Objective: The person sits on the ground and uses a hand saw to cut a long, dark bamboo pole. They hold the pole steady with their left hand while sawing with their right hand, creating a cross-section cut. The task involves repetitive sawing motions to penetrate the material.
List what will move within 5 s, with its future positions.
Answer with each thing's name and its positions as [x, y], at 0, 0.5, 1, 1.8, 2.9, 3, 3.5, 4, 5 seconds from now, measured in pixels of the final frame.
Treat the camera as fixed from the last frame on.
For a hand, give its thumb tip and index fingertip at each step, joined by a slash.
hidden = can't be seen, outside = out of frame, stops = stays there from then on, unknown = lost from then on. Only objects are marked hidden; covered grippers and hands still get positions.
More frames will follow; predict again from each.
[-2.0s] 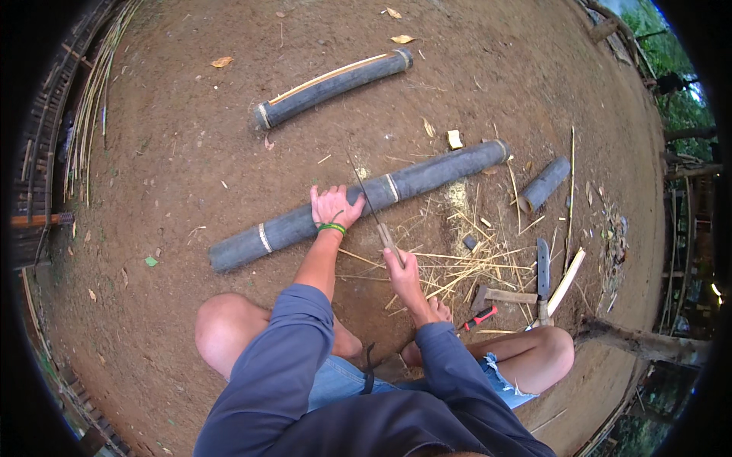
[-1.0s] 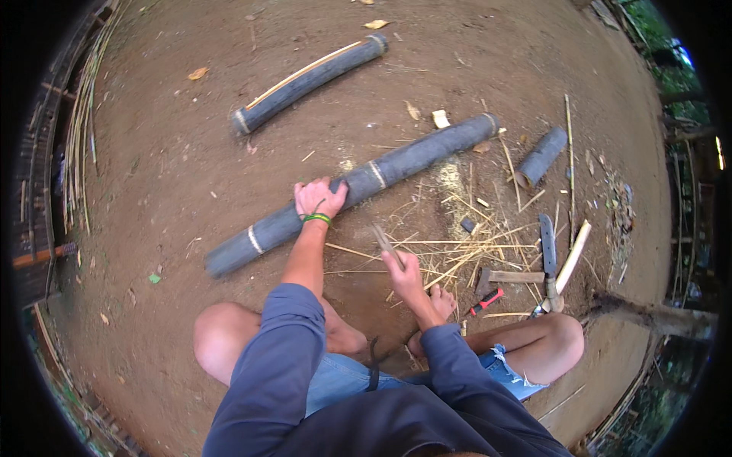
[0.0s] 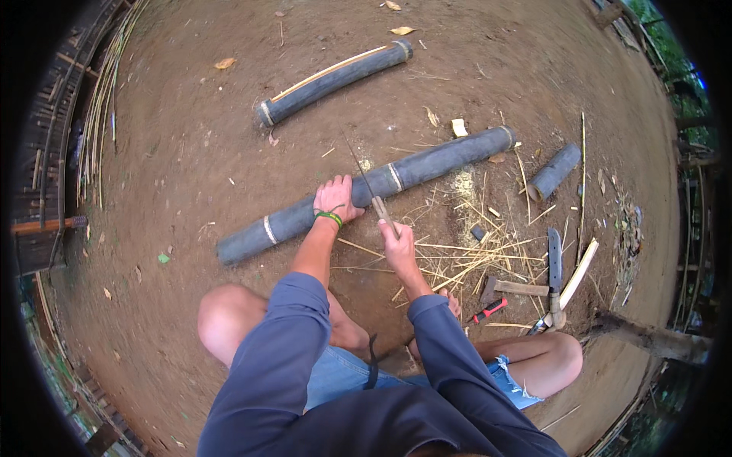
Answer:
hand saw with wooden handle: [369, 189] [372, 183] [374, 183] [391, 192] [386, 220] [376, 189] [381, 220] [386, 235] [385, 222]
right hand: [383, 221]/[387, 240] [391, 223]/[394, 243] [379, 212]/[379, 220] [390, 237]/[389, 230] [403, 252]/[404, 272] [400, 236]/[400, 256] [400, 262]/[400, 272] [400, 265]/[402, 281] [402, 258]/[403, 272]

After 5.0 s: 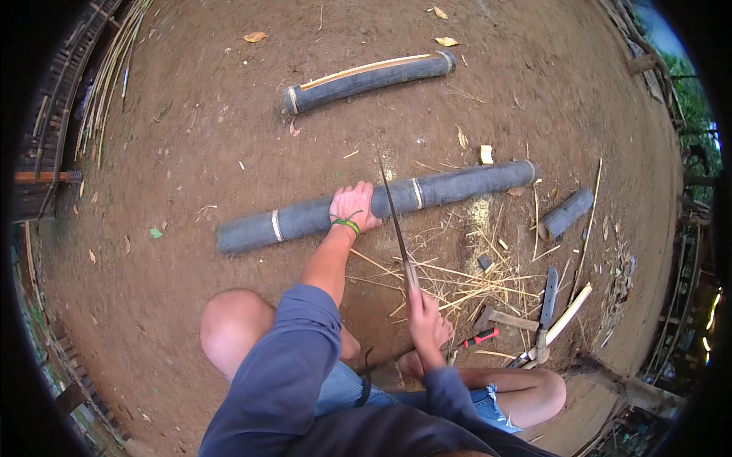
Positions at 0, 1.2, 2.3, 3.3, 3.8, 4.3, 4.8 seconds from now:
hand saw with wooden handle: [400, 238] [396, 185] [395, 211] [402, 252] [396, 215] [402, 242] [401, 211]
right hand: [411, 278]/[409, 291] [404, 234]/[403, 250] [407, 251]/[405, 268] [412, 284]/[410, 300] [405, 257]/[406, 274] [412, 288]/[409, 304] [409, 257]/[404, 268]

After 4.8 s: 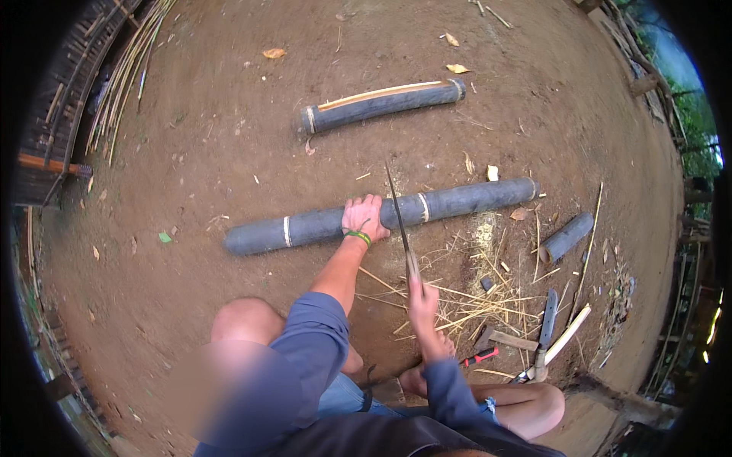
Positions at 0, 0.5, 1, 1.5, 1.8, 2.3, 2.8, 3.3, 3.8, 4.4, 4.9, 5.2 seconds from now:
long dark bamboo pole: [388, 214] [391, 208] [387, 244] [387, 242] [382, 244] [384, 243] [389, 237] [381, 236] [381, 237] [386, 236] [381, 234] [384, 228]
hand saw with wooden handle: [404, 233] [397, 202] [396, 238] [399, 260] [400, 285] [396, 262] [401, 249] [400, 278] [401, 276] [398, 246] [402, 281] [391, 219]
left hand: [383, 233]/[374, 204] [386, 228]/[376, 200] [376, 261]/[371, 231] [378, 260]/[373, 231] [372, 260]/[368, 233] [377, 258]/[372, 230] [378, 258]/[371, 228] [376, 256]/[369, 226] [376, 256]/[370, 227] [380, 254]/[374, 223] [375, 252]/[368, 223] [380, 247]/[374, 217]
right hand: [411, 277]/[406, 287] [403, 241]/[402, 258] [402, 272]/[402, 290] [407, 293]/[405, 306] [405, 317]/[403, 326] [404, 297]/[402, 310] [404, 298]/[402, 309] [411, 315]/[412, 327] [410, 312]/[411, 315] [411, 290]/[408, 306] [412, 315]/[413, 326] [404, 256]/[401, 273]

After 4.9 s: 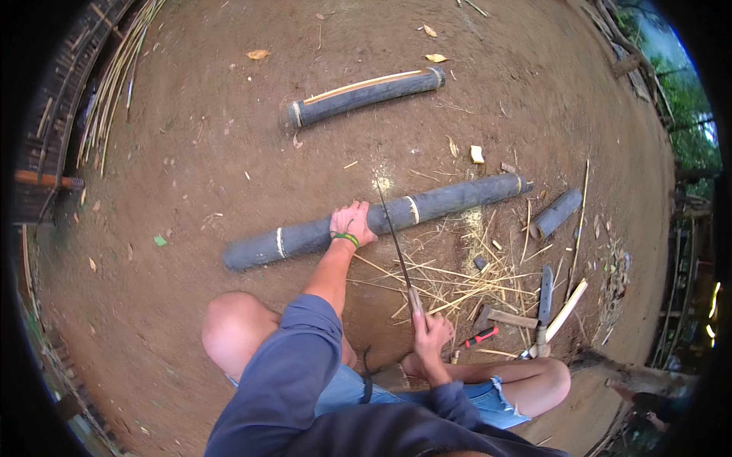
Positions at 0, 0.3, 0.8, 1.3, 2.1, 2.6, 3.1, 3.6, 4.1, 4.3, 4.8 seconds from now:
long dark bamboo pole: [380, 218] [383, 213] [392, 213] [386, 211] [388, 211] [378, 211] [381, 212] [396, 208] [384, 204] [384, 206] [379, 209]
hand saw with wooden handle: [403, 263] [389, 202] [402, 213] [393, 204] [396, 206] [403, 257] [406, 258] [406, 210] [390, 193] [391, 199] [400, 236]
left hand: [375, 237]/[366, 208] [379, 232]/[372, 202] [382, 233]/[373, 200] [381, 231]/[372, 201] [381, 232]/[374, 200] [376, 231]/[367, 202] [375, 230]/[367, 199] stops
right hand: [414, 296]/[416, 308] [404, 238]/[402, 255] [411, 259]/[409, 275] [408, 252]/[408, 268] [408, 248]/[407, 262] [418, 291]/[419, 305] [414, 292]/[415, 307] [411, 252]/[411, 265] [401, 232]/[401, 251] [401, 232]/[400, 252] [415, 270]/[416, 287]

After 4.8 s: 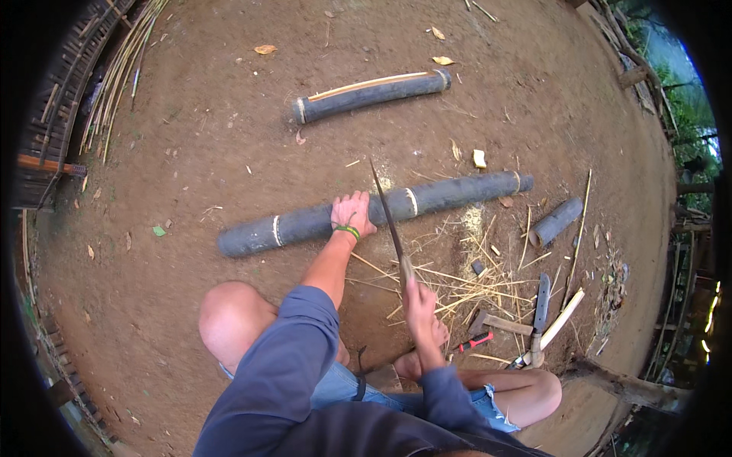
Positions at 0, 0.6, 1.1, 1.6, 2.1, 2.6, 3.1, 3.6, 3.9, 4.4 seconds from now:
long dark bamboo pole: [377, 209] [383, 207] [383, 226] [384, 220] [384, 220] [381, 218] [378, 222] [386, 218] stops
hand saw with wooden handle: [397, 236] [407, 253] [420, 267] [407, 251] [399, 233] [393, 233] [401, 255] [393, 213] [403, 251] [390, 211]
left hand: [378, 228]/[369, 197] [377, 224]/[368, 194] [378, 244]/[370, 214] [379, 239]/[368, 212] stops
right hand: [411, 271]/[411, 288] [418, 304]/[416, 316] [422, 333]/[424, 330] [425, 293]/[423, 298] [413, 280]/[413, 285] [401, 271]/[401, 278] [414, 293]/[414, 293] [406, 264]/[405, 266] [413, 292]/[413, 291] [402, 257]/[402, 264]

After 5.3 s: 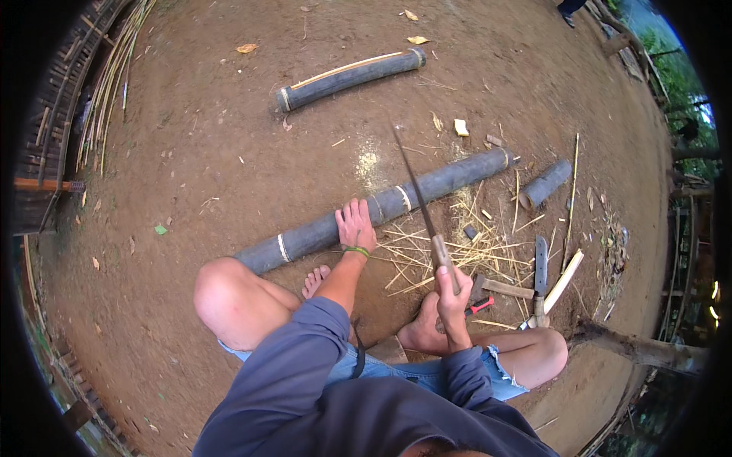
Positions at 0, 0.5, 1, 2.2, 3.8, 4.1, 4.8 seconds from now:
long dark bamboo pole: [375, 210] [376, 214] [366, 186] [364, 188] [371, 186] [369, 187] [395, 164]
hand saw with wooden handle: [427, 215] [433, 208] [402, 213] [385, 210] [485, 239] stops
short dark bamboo offcut: [546, 185] [546, 185] [546, 185] [546, 185] [546, 182] [540, 186] [352, 188]
left hand: [372, 229]/[361, 199] [368, 233]/[360, 205] [359, 204]/[353, 171] [364, 207]/[354, 179] [360, 209]/[352, 178] [358, 209]/[348, 178] [389, 187]/[382, 151]
right hand: [439, 268]/[435, 272] [444, 257]/[440, 270] [417, 259]/[415, 264] [400, 251]/[401, 261] [530, 191]/[547, 211] [531, 186]/[525, 196] [349, 232]/[379, 213]

